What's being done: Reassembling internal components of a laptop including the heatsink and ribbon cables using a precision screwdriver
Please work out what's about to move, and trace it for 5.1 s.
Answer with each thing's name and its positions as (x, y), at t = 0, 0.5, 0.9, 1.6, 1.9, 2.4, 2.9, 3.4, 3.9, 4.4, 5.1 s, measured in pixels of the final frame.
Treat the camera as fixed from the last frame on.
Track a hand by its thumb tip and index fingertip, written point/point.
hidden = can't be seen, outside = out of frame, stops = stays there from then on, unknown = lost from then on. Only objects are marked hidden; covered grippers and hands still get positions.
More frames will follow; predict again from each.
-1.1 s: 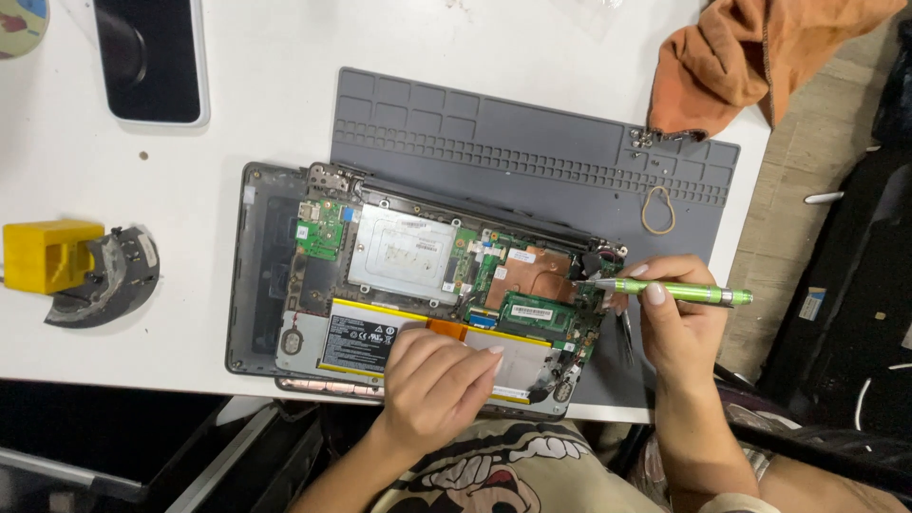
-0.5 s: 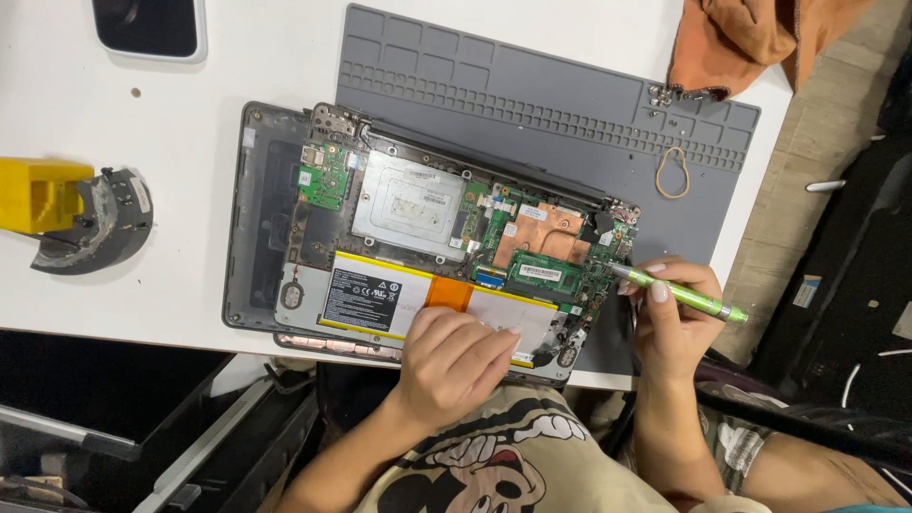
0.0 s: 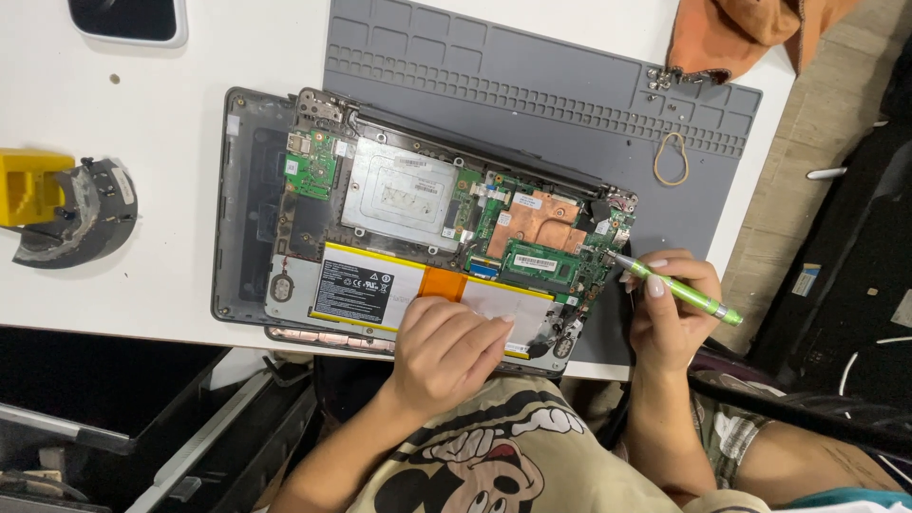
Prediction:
left hand: (501, 323)/(509, 326) (502, 322)/(510, 324) (502, 321)/(510, 326) (534, 317)/(544, 313) (561, 288)/(579, 271) (566, 286)/(573, 276) (535, 271)/(532, 289) (673, 316)/(650, 281) (668, 262)/(652, 292) (705, 310)/(659, 297) (701, 291)/(676, 304)
right hand: (656, 279)/(657, 270) (646, 281)/(651, 272) (642, 284)/(649, 275) (633, 286)/(641, 279) (631, 288)/(638, 279) (632, 282)/(637, 273) (622, 263)/(639, 261) (642, 242)/(648, 269) (660, 258)/(669, 278) (662, 257)/(680, 264) (652, 248)/(681, 280)

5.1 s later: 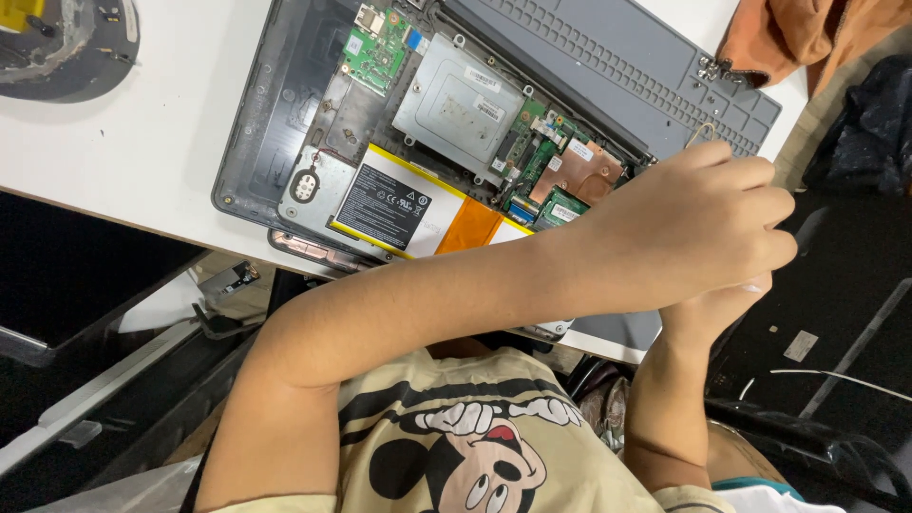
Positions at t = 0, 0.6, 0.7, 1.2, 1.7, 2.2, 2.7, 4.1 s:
left hand: (759, 256)/(737, 264) (756, 254)/(742, 262) (743, 227)/(748, 247) (738, 249)/(735, 265) (727, 231)/(743, 251) (715, 247)/(726, 281) (749, 244)/(733, 266) (724, 249)/(722, 276)
right hand: (686, 226)/(709, 258) (683, 227)/(703, 252) (682, 225)/(702, 251) (649, 217)/(663, 238) (654, 211)/(670, 234) (683, 213)/(702, 242) (702, 228)/(719, 256) (697, 230)/(718, 273)

